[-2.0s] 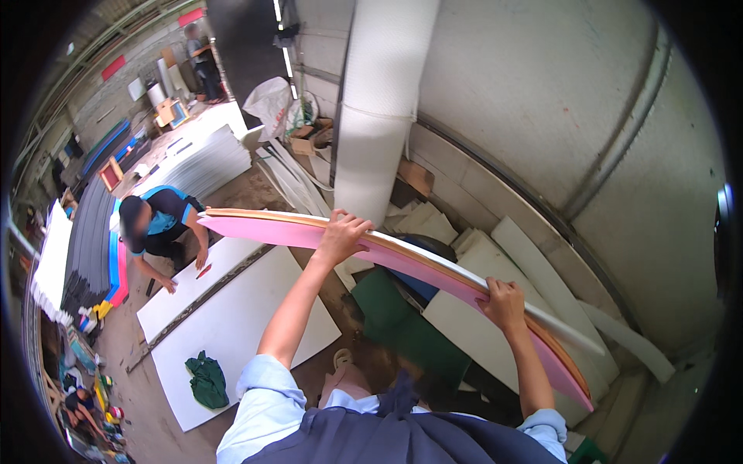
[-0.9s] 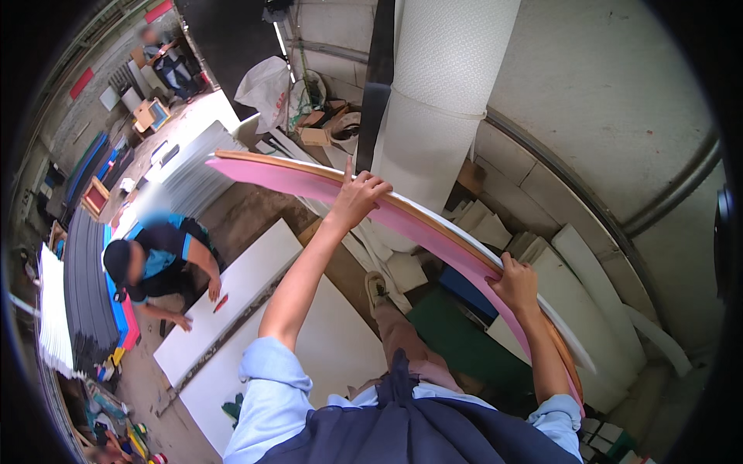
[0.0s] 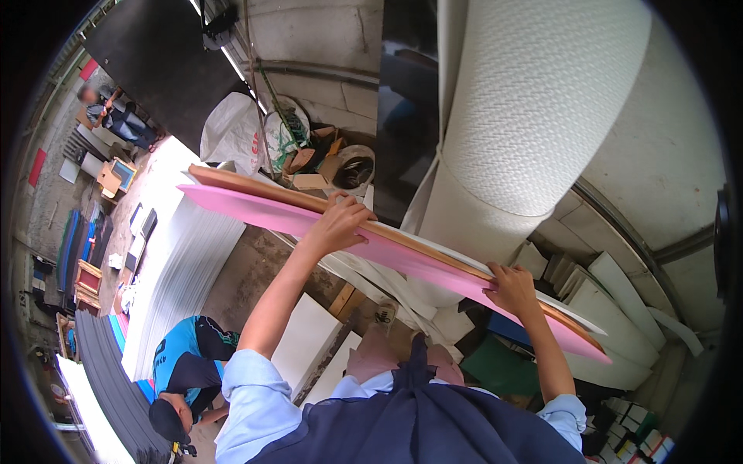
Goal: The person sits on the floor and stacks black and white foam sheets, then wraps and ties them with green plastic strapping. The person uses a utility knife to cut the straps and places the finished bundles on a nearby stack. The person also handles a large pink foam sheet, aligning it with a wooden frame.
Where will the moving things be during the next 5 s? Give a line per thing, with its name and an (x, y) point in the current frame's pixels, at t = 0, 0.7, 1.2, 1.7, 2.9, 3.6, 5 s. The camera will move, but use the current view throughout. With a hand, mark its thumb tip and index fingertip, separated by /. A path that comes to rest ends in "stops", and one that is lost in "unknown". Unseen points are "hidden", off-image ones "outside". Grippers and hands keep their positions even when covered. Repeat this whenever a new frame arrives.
long pink foam sheet: (406, 261) (366, 222) (325, 213) (249, 198) (164, 161) (155, 169) (128, 194)
tan and white foam sheets: (411, 242) (374, 204) (335, 192) (258, 179) (168, 155) (157, 168) (128, 194)
left hand: (364, 240)/(372, 220) (309, 191)/(315, 173) (264, 180)/(269, 160) (199, 178)/(200, 165) (134, 167)/(134, 158) (136, 180)/(134, 174) (116, 210)/(113, 204)
right hand: (489, 289)/(491, 266) (428, 255)/(436, 228) (388, 239)/(391, 211) (278, 200)/(279, 178) (171, 140)/(168, 132) (164, 139)/(159, 136) (130, 166)/(127, 165)

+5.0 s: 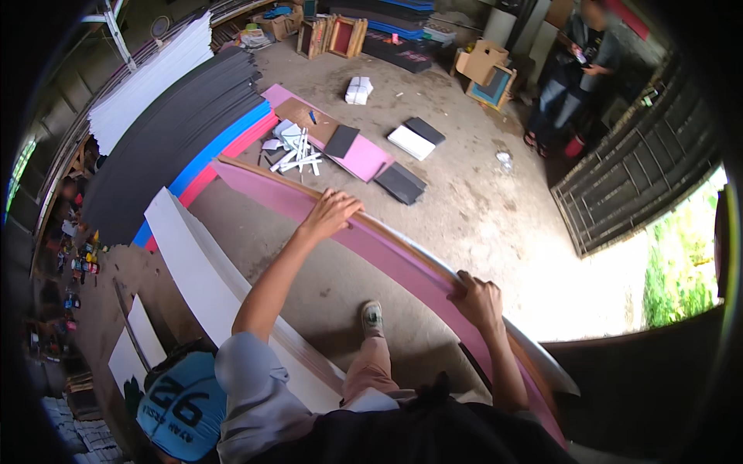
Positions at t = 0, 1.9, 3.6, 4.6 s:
long pink foam sheet: (389, 260) (326, 210) stops
tan and white foam sheets: (398, 240) (342, 191) (336, 195) (336, 195)
left hand: (345, 224)/(360, 209) (315, 159)/(321, 150) (429, 198)/(428, 200) (456, 188)/(454, 190)
right hand: (453, 294)/(462, 274) (357, 175)/(357, 172) (528, 276)/(520, 280) (513, 161)/(511, 167)

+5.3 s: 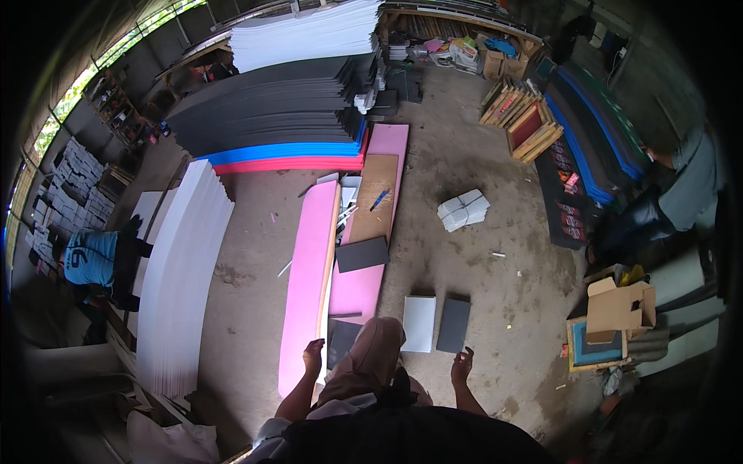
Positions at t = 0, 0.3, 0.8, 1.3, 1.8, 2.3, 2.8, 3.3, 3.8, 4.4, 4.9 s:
long pink foam sheet: (306, 284) (306, 284) (306, 284) (306, 284) (306, 284) (306, 284) (303, 263) (320, 201) (329, 190) (331, 190) (342, 212)
left hand: (319, 341)/(321, 340) (340, 294)/(341, 295) (369, 189)/(369, 190) (348, 195)/(347, 198) (369, 205)/(366, 208) (345, 234)/(342, 237) (338, 236)/(333, 240) (333, 226)/(332, 235) (362, 175)/(354, 185) (355, 208)/(351, 218) (368, 228)/(365, 233)
right hand: (455, 355)/(463, 346) (455, 296)/(457, 289) (443, 191)/(439, 191) (403, 137)/(401, 140) (381, 136)/(380, 139) (337, 178)/(335, 180) (322, 180)/(324, 179) (381, 127)/(380, 126) (372, 158)/(370, 158) (381, 143)/(378, 142) (377, 177)/(373, 177)

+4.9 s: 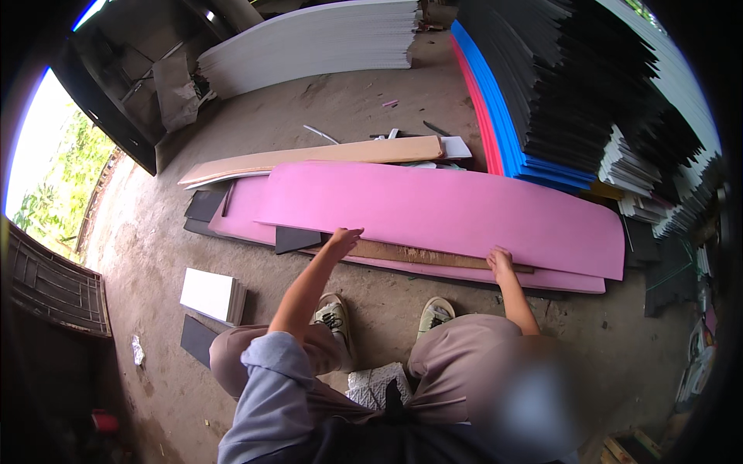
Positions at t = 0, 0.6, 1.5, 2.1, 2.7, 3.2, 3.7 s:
long pink foam sheet: (441, 211) (410, 214) (423, 192) (435, 198) (412, 238) (406, 237) (403, 239)
blue utility knife: (407, 228) (407, 228) (407, 228) (418, 228) (452, 185) (453, 184) (467, 205)
left hand: (360, 227)/(358, 227) (333, 235)/(319, 237) (348, 196)/(336, 196) (340, 184)/(341, 186) (346, 248)/(348, 254) (326, 247)/(331, 253) (272, 244)/(265, 251)
right hand: (491, 248)/(493, 243) (410, 255)/(410, 232) (420, 231)/(415, 222) (426, 236)/(429, 226) (453, 184)/(457, 183) (459, 177)/(461, 181) (469, 204)/(472, 198)

